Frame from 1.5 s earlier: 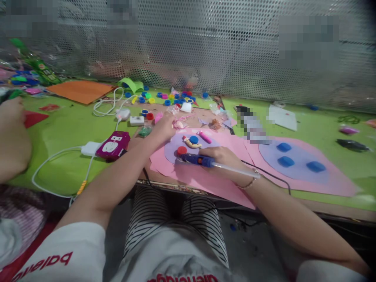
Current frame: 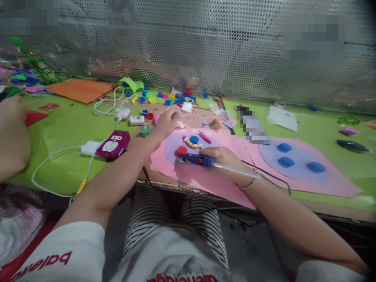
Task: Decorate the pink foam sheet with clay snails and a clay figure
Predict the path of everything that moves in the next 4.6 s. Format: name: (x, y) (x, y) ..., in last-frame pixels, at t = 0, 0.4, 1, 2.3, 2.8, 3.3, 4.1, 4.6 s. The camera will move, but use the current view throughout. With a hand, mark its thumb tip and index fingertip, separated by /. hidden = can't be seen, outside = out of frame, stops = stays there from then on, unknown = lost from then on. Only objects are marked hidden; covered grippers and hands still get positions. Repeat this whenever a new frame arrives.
left hand: (179, 113)/(177, 119) (180, 112)/(179, 117) (181, 118)/(183, 116) (182, 122)/(182, 119) stops

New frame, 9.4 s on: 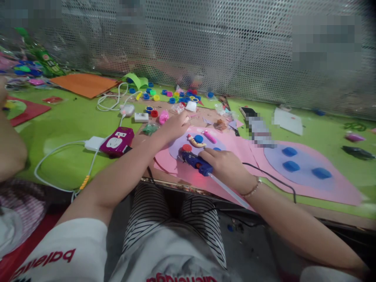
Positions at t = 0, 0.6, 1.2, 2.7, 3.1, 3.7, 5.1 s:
left hand: (187, 123)/(188, 121) (187, 124)/(189, 120) (187, 123)/(191, 119) (189, 125)/(191, 122) (188, 131)/(190, 129) stops
right hand: (207, 160)/(203, 160) (208, 162)/(205, 163) (205, 163)/(205, 163) (205, 163)/(205, 163) (207, 163)/(204, 163) (209, 163)/(208, 163) (212, 163)/(212, 164)

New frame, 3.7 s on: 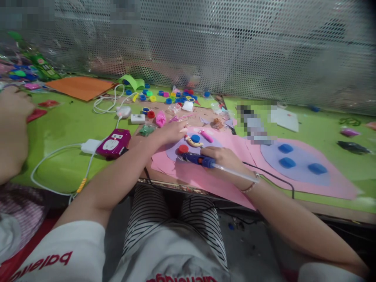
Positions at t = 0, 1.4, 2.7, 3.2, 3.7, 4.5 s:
blue hot glue gun: (199, 160) (202, 160) (205, 157) (205, 157) (206, 155) (210, 153)
right hand: (207, 162)/(206, 162) (210, 162)/(210, 163) (211, 159)/(210, 161) (212, 158)/(209, 159) (210, 158)/(204, 158) (215, 157)/(212, 158)

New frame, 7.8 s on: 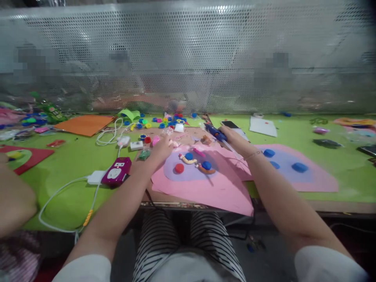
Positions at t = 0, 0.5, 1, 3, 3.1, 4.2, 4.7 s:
blue hot glue gun: (216, 132) (218, 140) (218, 144) (224, 122) (223, 125) (222, 146) (222, 146)
bright pink clay roll: (198, 154) (198, 154) (198, 154) (198, 154) (198, 154) (199, 151) (197, 146)
left hand: (172, 143)/(171, 142) (172, 144)/(169, 143) (174, 144)/(173, 143) (175, 145)/(173, 143) (175, 145)/(174, 143) (175, 148)/(177, 144) (180, 147)/(180, 145)
right hand: (219, 138)/(217, 136) (226, 146)/(223, 141) (229, 147)/(223, 141) (227, 137)/(224, 124) (228, 138)/(223, 123) (199, 154)/(198, 151) (201, 150)/(194, 146)

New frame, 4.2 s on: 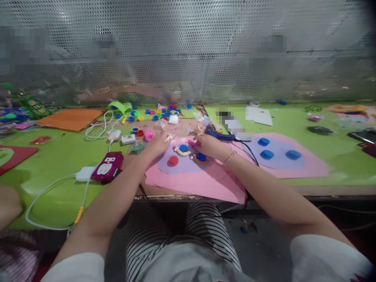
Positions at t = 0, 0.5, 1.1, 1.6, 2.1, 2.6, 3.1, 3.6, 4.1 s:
bright pink clay roll: (194, 143) (192, 138) (183, 138) (181, 139) (181, 138) (180, 139) (180, 139) (181, 139) (184, 137)
left hand: (170, 140)/(172, 136) (175, 140)/(175, 137) (180, 138)/(177, 137) (181, 140)/(176, 138) (181, 143)/(175, 138) (182, 143)/(175, 139) (181, 144)/(177, 137) (181, 142)/(177, 137) (180, 140)/(178, 137)
right hand: (195, 146)/(194, 143) (196, 141)/(189, 138) (188, 144)/(182, 139) (186, 145)/(181, 143) (187, 145)/(181, 142) (186, 146)/(181, 145) (186, 147)/(181, 146) (188, 146)/(180, 143) (192, 142)/(185, 139)

